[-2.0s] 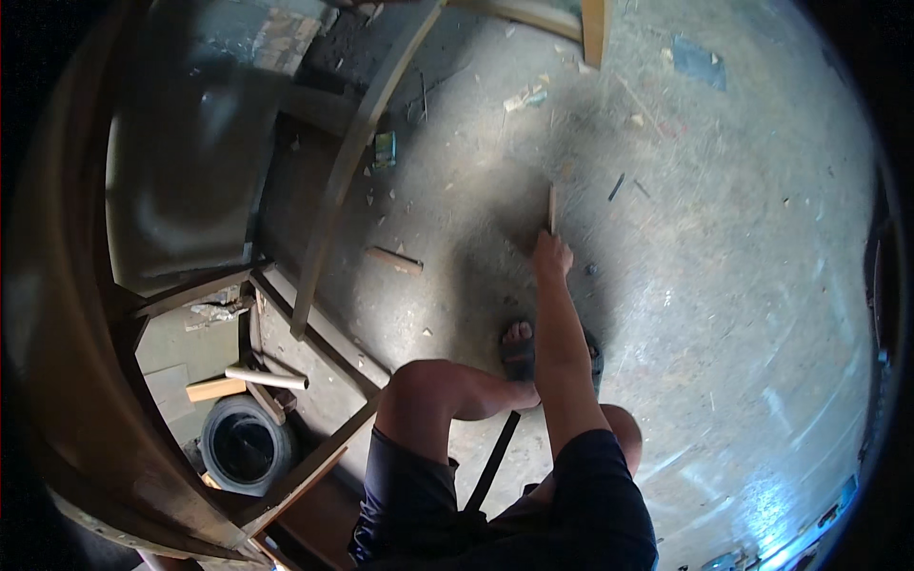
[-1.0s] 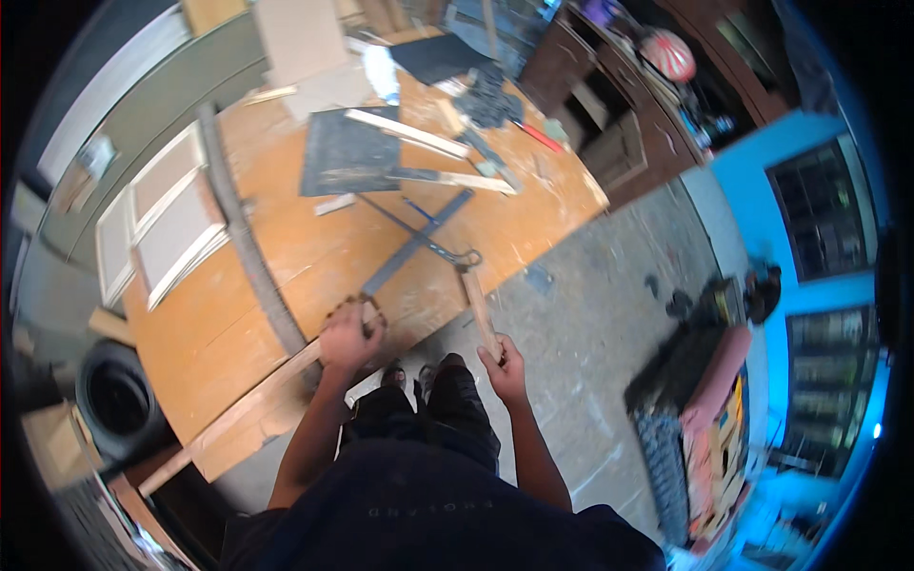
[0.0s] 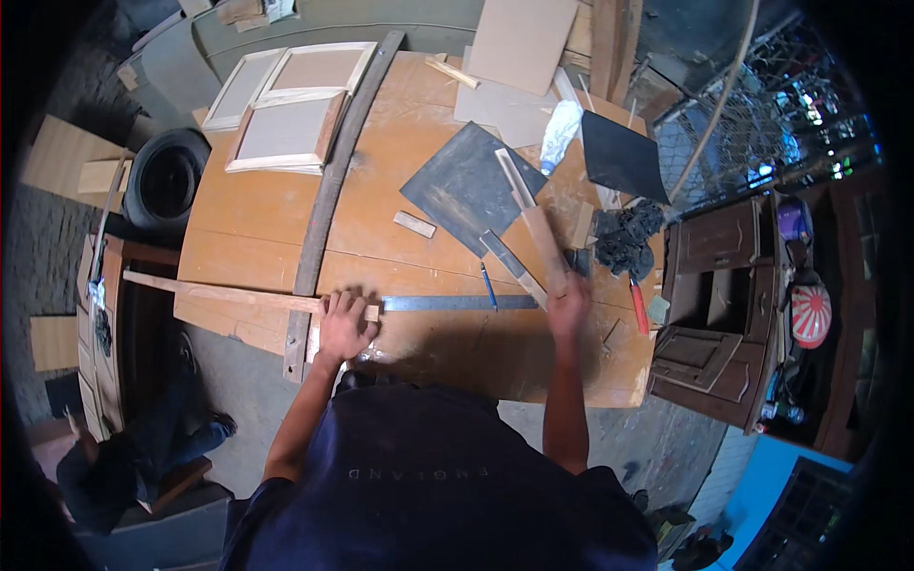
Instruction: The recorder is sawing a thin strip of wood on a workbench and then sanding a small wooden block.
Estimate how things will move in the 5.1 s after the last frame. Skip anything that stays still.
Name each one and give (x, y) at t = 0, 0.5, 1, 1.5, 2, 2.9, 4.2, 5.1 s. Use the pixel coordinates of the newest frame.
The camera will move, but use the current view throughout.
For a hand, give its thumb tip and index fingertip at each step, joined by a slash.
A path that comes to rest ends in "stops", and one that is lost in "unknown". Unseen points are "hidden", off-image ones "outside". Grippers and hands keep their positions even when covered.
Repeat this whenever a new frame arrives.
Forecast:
short flat wooden block: (546, 250) (475, 269) (467, 284) (463, 304) (456, 287) (436, 309) (375, 303) (386, 295)
long thin wooden strip: (240, 295) (245, 296) (232, 302) (240, 295) (226, 264) (251, 197) stops
left hand: (373, 325)/(365, 301) (381, 331)/(353, 295) (416, 292)/(410, 273) (362, 322)/(351, 292) (344, 263)/(350, 236) (368, 248)/(367, 228) (380, 290)/(385, 301) (402, 297)/(386, 287)
right hand: (554, 287)/(561, 274) (487, 301)/(500, 297) (476, 316)/(495, 311) (477, 329)/(493, 325) (467, 316)/(485, 314) (432, 340)/(449, 342) (465, 308)/(464, 290) (509, 325)/(510, 314)

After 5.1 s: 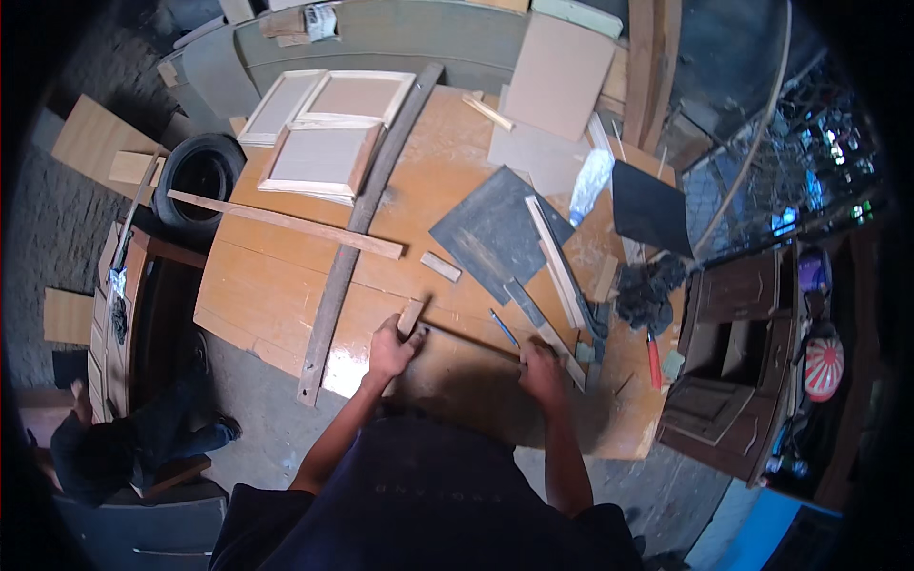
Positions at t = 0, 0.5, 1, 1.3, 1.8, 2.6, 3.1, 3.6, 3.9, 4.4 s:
short flat wooden block: (404, 331) (386, 343) (390, 341) (389, 346) (392, 342) (400, 333) (357, 349) (410, 393) (442, 402) (481, 379)
steel ruler: (478, 344) (554, 299) (592, 276) stops
worn dark gray sandpaper sheet: (498, 231) (498, 231) (498, 231) (492, 228) (504, 191) (540, 328) (444, 367) (429, 364) stops
pale wooden stick: (556, 260) (556, 260) (556, 260) (556, 260) (571, 246) (600, 248) stops
left hand: (420, 335)/(405, 324) (391, 309)/(399, 334) (392, 315)/(401, 331) (388, 319)/(401, 332) (390, 319)/(404, 331) (395, 315)/(407, 328) (357, 309)/(368, 311) (399, 372)/(406, 371) (424, 387)/(427, 385) (434, 363)/(440, 335)
right hand: (522, 370)/(525, 359) (584, 346)/(586, 343) (553, 300)/(562, 293) (508, 264)/(541, 260) (531, 211)/(538, 208) (571, 372)/(581, 358) (480, 388)/(483, 381) (395, 420)/(420, 393) (434, 400)/(448, 393) (450, 362)/(458, 363)

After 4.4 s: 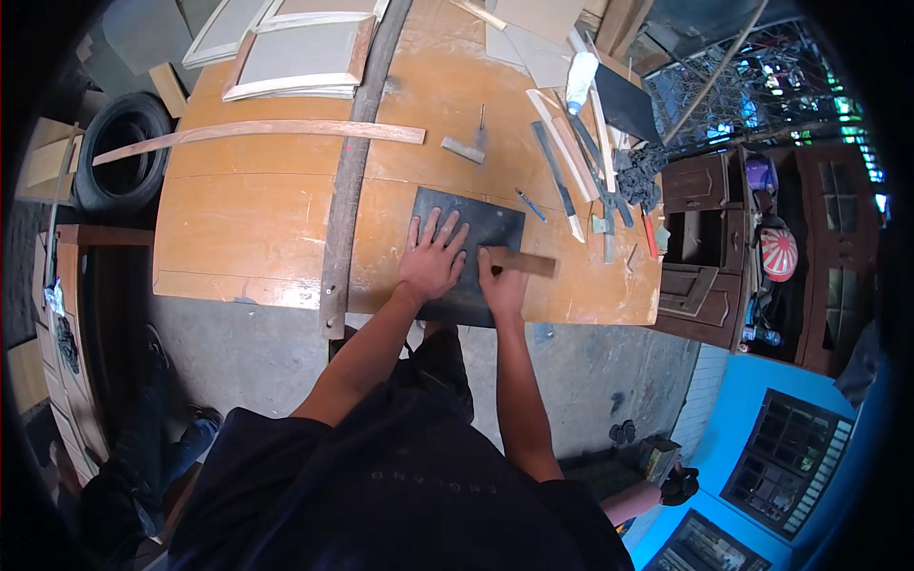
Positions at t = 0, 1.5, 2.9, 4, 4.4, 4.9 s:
short flat wooden block: (518, 261) (518, 286) (522, 255) (522, 240) (512, 279) (511, 289)
right hand: (485, 249)/(488, 250) (478, 259)/(482, 270) (485, 238)/(490, 251) (482, 240)/(487, 251) (476, 252)/(482, 267) (476, 261)/(481, 274)

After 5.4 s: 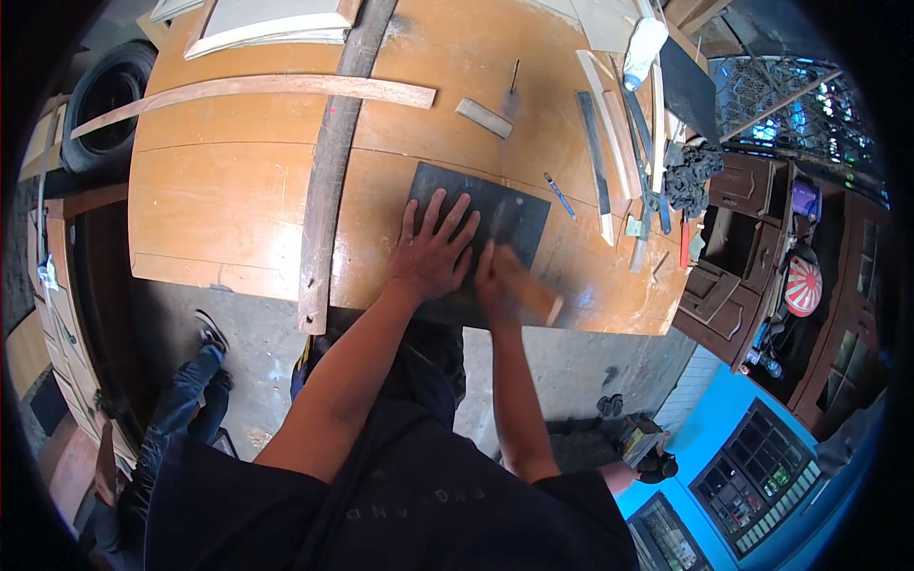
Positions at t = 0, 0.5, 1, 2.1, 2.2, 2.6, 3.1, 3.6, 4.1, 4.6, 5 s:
short flat wooden block: (526, 285) (526, 296) (518, 307) (524, 278) (547, 196) (596, 273) (581, 329) (557, 351) (584, 366) (597, 363) (602, 348)
right hand: (489, 246)/(490, 260) (483, 260)/(485, 271) (484, 271)/(485, 283) (491, 240)/(492, 251) (514, 188)/(518, 206) (577, 233)/(547, 247) (544, 296)/(522, 312) (543, 314)/(513, 353) (522, 323)/(500, 338) (529, 317)/(508, 327) (586, 312)/(581, 299)

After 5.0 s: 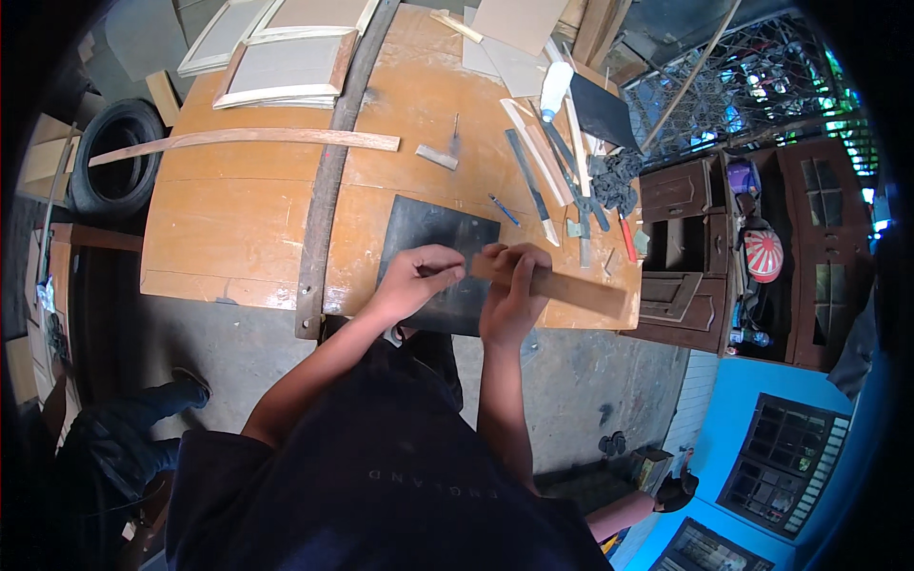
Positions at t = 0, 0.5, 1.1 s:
short flat wooden block: (550, 284) (522, 270) (511, 268)
left hand: (457, 275)/(461, 264) (456, 249)/(456, 219) (466, 251)/(462, 218)
right hand: (526, 254)/(521, 248) (495, 243)/(491, 265) (484, 236)/(476, 249)

